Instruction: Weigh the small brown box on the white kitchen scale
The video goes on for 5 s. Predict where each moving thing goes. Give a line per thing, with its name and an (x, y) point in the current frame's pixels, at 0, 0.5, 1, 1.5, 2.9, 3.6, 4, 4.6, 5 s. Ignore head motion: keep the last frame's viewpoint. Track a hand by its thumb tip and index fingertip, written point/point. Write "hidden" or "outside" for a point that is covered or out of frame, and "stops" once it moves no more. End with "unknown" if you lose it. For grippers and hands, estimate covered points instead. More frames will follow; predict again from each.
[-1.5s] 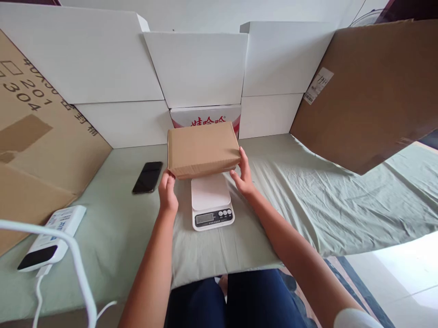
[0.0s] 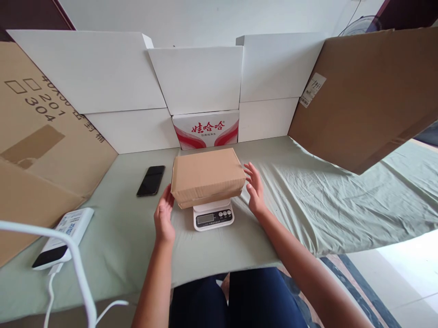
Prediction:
small brown cardboard box: (208, 177) (205, 148) (205, 158) (205, 157) (207, 177) (206, 172) (205, 152) (206, 158) (206, 157)
left hand: (159, 204)/(167, 186) (169, 172)/(176, 163) (160, 169)/(168, 162) (177, 168)/(183, 165) (169, 209)/(172, 193) (166, 200)/(172, 184) (175, 167)/(181, 163) (152, 171)/(162, 164) (173, 172)/(179, 164)
right hand: (247, 183)/(249, 163) (236, 163)/(237, 145) (233, 160)/(237, 147) (225, 165)/(230, 150) (241, 190)/(240, 171) (240, 185)/(240, 163) (227, 161)/(229, 146) (240, 160)/(242, 147) (229, 167)/(230, 150)

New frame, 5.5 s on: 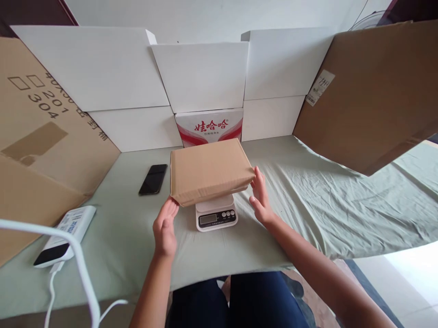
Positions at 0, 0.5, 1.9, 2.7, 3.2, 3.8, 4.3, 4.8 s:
small brown cardboard box: (211, 171) (211, 178) (210, 156) (210, 151) (213, 175) (213, 176) (213, 175) (212, 153)
left hand: (164, 216)/(172, 194) (167, 217)/(174, 197) (177, 175)/(175, 164) (194, 188)/(182, 169) (190, 210)/(178, 190) (180, 208)/(172, 190) (182, 207)/(179, 190) (185, 166)/(189, 161)
right hand: (249, 195)/(253, 167) (250, 200)/(249, 175) (237, 161)/(243, 148) (236, 176)/(247, 150) (243, 197)/(250, 170) (252, 190)/(255, 166) (248, 192)/(249, 168) (237, 156)/(239, 142)

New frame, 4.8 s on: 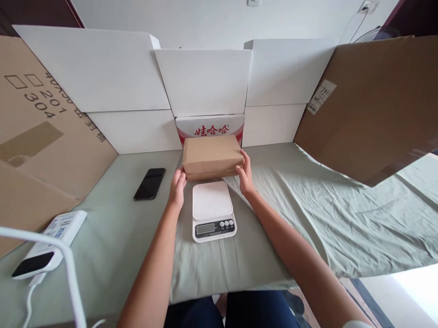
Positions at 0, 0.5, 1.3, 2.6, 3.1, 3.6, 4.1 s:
small brown cardboard box: (212, 157) (210, 160) (210, 175) (212, 183) (206, 158) (207, 162) (206, 154)
left hand: (184, 169)/(187, 164) (171, 170)/(176, 166) (168, 212)/(173, 192) (171, 223)/(176, 199) (176, 171)/(180, 166) (175, 174)/(178, 166) (177, 178)/(182, 167)

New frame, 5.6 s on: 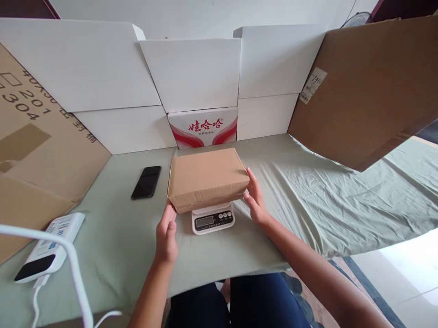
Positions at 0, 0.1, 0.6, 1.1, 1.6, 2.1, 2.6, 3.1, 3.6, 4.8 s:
small brown cardboard box: (207, 179) (207, 179) (201, 147) (204, 158) (205, 157) (203, 154) (209, 175) (206, 179) (205, 179) (205, 157)
left hand: (172, 218)/(174, 197) (172, 219)/(175, 197) (170, 169)/(176, 159) (176, 171)/(180, 164) (172, 171)/(178, 165) (173, 172)/(178, 163) (168, 223)/(175, 199) (165, 220)/(172, 199) (166, 219)/(172, 199) (177, 170)/(183, 168)
right hand: (243, 193)/(245, 169) (243, 194)/(244, 169) (233, 152)/(230, 137) (230, 161)/(230, 146) (230, 163)/(233, 147) (227, 167)/(233, 145) (244, 200)/(249, 172) (241, 199)/(244, 172) (242, 197)/(243, 172) (226, 163)/(229, 148)

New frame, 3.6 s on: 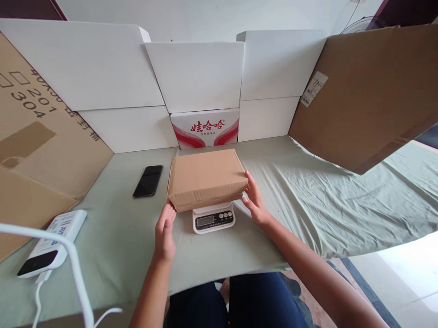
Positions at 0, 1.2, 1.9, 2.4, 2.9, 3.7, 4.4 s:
small brown cardboard box: (207, 179) (206, 157) (206, 158) (211, 170) (208, 181) (208, 180) (207, 154)
left hand: (167, 218)/(173, 198) (178, 170)/(184, 168) (176, 169)/(184, 165) (173, 205)/(176, 186) (167, 219)/(172, 199) (170, 219)/(174, 200) (179, 170)/(184, 170)
right hand: (242, 198)/(244, 172) (228, 163)/(230, 150) (226, 167)/(231, 148) (239, 192)/(248, 164) (238, 202)/(244, 173) (242, 199)/(244, 173) (230, 163)/(231, 149)

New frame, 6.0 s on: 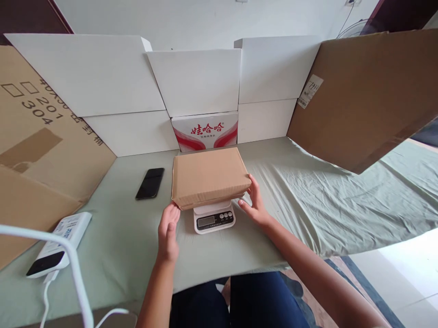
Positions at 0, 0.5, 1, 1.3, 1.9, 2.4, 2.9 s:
small brown cardboard box: (210, 178) (210, 182) (210, 182) (210, 181) (210, 150) (208, 160) (208, 160)
left hand: (170, 222)/(176, 204) (164, 220)/(171, 201) (168, 220)/(174, 202) (167, 220)/(170, 201) (174, 176)/(180, 168) (182, 172)/(188, 172) (167, 173)/(172, 168)
right hand: (238, 202)/(246, 175) (245, 197)/(251, 172) (244, 196)/(244, 172) (246, 196)/(247, 170) (240, 167)/(242, 147) (228, 164)/(231, 152) (234, 165)/(238, 152)

